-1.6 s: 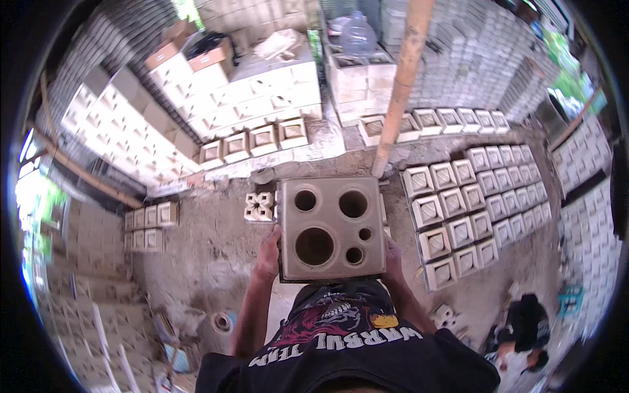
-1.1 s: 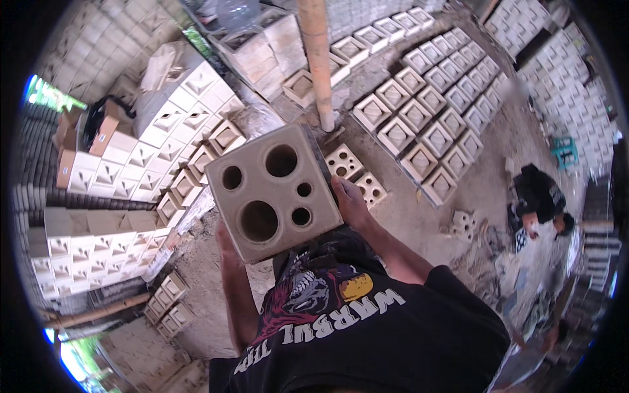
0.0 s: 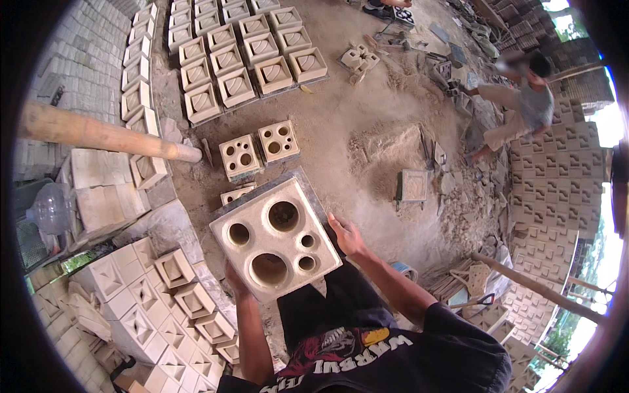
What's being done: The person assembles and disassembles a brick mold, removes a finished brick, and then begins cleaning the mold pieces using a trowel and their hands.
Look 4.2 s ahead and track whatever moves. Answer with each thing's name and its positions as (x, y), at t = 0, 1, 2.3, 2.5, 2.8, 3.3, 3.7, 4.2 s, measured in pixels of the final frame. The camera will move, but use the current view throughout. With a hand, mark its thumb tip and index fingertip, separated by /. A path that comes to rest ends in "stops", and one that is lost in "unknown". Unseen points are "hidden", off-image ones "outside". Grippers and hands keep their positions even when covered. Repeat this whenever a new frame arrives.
five-hole brick on a dark board: (276, 236) (297, 197) (294, 176) stops
left hand: (238, 254)/(241, 245) (275, 203)/(279, 201) (271, 185)/(272, 184) stops
right hand: (332, 217)/(329, 227) (321, 191)/(317, 196) (316, 176)/(314, 177) (316, 176)/(315, 177) (313, 177)/(314, 179) (314, 175)/(313, 177) stops

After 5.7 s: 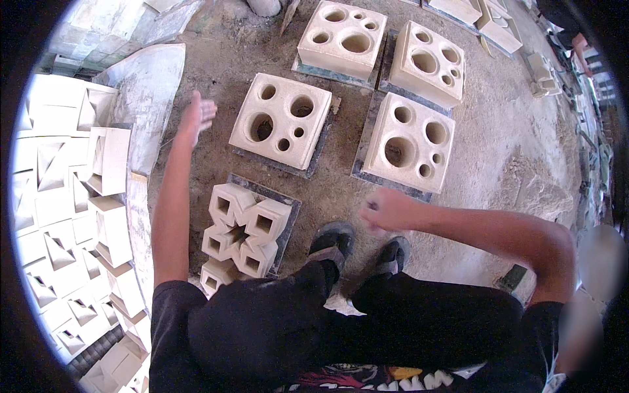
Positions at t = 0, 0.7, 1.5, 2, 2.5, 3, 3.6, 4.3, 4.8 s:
five-hole brick on a dark board: (281, 120) (281, 121) (292, 118) (296, 116) (296, 116) (296, 116) (296, 116) (296, 116) hidden
left hand: (196, 92)/(213, 103) (217, 121)/(235, 134) (232, 126)/(241, 132) (240, 112)/(238, 106) (269, 93)/(269, 90) (249, 100)/(229, 115) unknown
right hand: (362, 211)/(370, 220) (310, 180)/(306, 182) (322, 176)/(321, 179) (323, 135)/(328, 140) (342, 91)/(347, 103) (453, 137)/(458, 181) unknown

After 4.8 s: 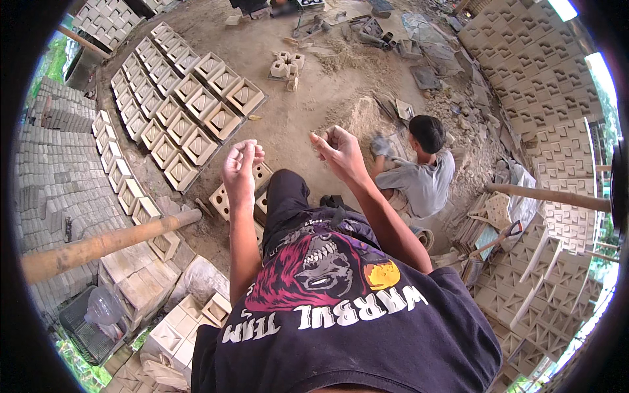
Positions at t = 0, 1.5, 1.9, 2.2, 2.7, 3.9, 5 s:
left hand: (249, 145)/(254, 143) outside outside outside outside outside outside
right hand: (314, 138)/(325, 148) outside outside outside outside outside outside

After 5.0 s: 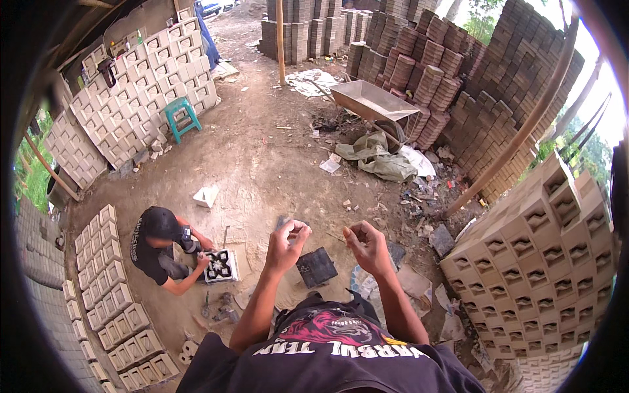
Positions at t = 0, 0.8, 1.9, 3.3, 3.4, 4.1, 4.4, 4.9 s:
left hand: (307, 229)/(307, 232) (267, 240)/(267, 243) (229, 329)/(231, 329) (330, 391)/(329, 391) outside (311, 390)/(311, 390) (289, 367)/(290, 366) (293, 332)/(295, 334)
right hand: (346, 231)/(351, 236) (306, 202)/(308, 205) (227, 281)/(231, 283) (284, 364)/(284, 359) (286, 367)/(286, 361) (268, 370)/(270, 365) (261, 353)/(260, 349) (277, 326)/(267, 332)

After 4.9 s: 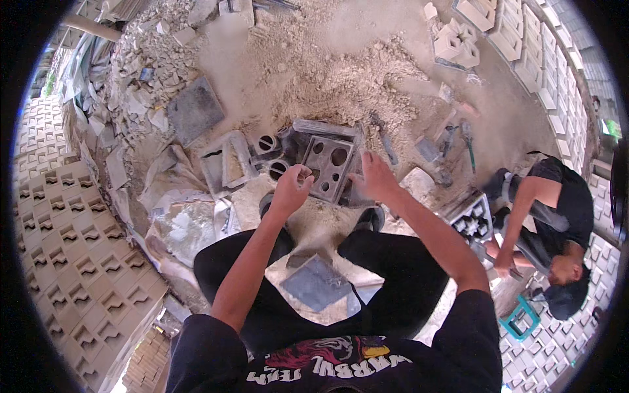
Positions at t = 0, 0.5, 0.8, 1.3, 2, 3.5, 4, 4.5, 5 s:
metal mold plate with round holes: (326, 167) (323, 166) (321, 160) (315, 168) (351, 181) (397, 172) (397, 171) (405, 158) (282, 129)
L-shaped metal mold wall: (352, 194) (352, 194) (352, 194) (352, 194) (352, 194) (351, 190) (348, 191) (319, 187) (179, 170)
left hand: (313, 179)/(308, 174) (319, 159)/(316, 151) (309, 159)/(304, 151) (294, 157)/(288, 145) (303, 154)/(301, 123) (355, 172)/(344, 152) (350, 164)/(345, 158) (305, 152)/(303, 148) (181, 177)/(190, 171)
right hand: (350, 176)/(366, 152) (337, 155)/(358, 140) (340, 148)/(354, 144) (321, 156)/(337, 142) (369, 166)/(382, 144) (408, 163)/(412, 151) (412, 160)/(416, 144) (419, 140)/(424, 124) (288, 108)/(295, 83)

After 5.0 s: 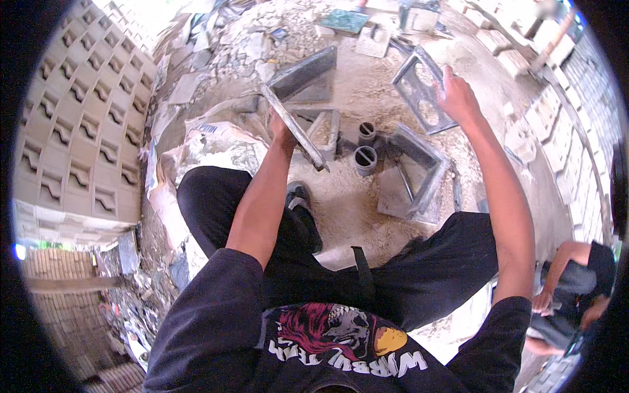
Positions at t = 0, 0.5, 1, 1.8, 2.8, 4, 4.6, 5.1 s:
metal mold plate with round holes: (425, 90) (318, 109) (312, 124) (307, 115) stops
L-shaped metal mold wall: (285, 90) (247, 117) (251, 114) (285, 113) (259, 109) (280, 111) stops
L-shaped metal mold wall: (427, 164) (427, 164) (427, 164) (427, 164) (427, 164) (452, 124) (399, 57) (407, 73)
left hand: (272, 106)/(282, 109) (242, 132)/(254, 133) (240, 132)/(259, 131) (261, 118)/(274, 119) (277, 120)/(263, 124) (387, 119)/(376, 115) (390, 86)/(392, 79) (380, 97)/(380, 87)
right hand: (434, 82)/(444, 71) (335, 96)/(340, 103) (322, 113)/(335, 116) (315, 127)/(314, 121) (387, 112)/(396, 116) (446, 131)/(449, 131) (405, 72)/(403, 73) (439, 73)/(433, 77)

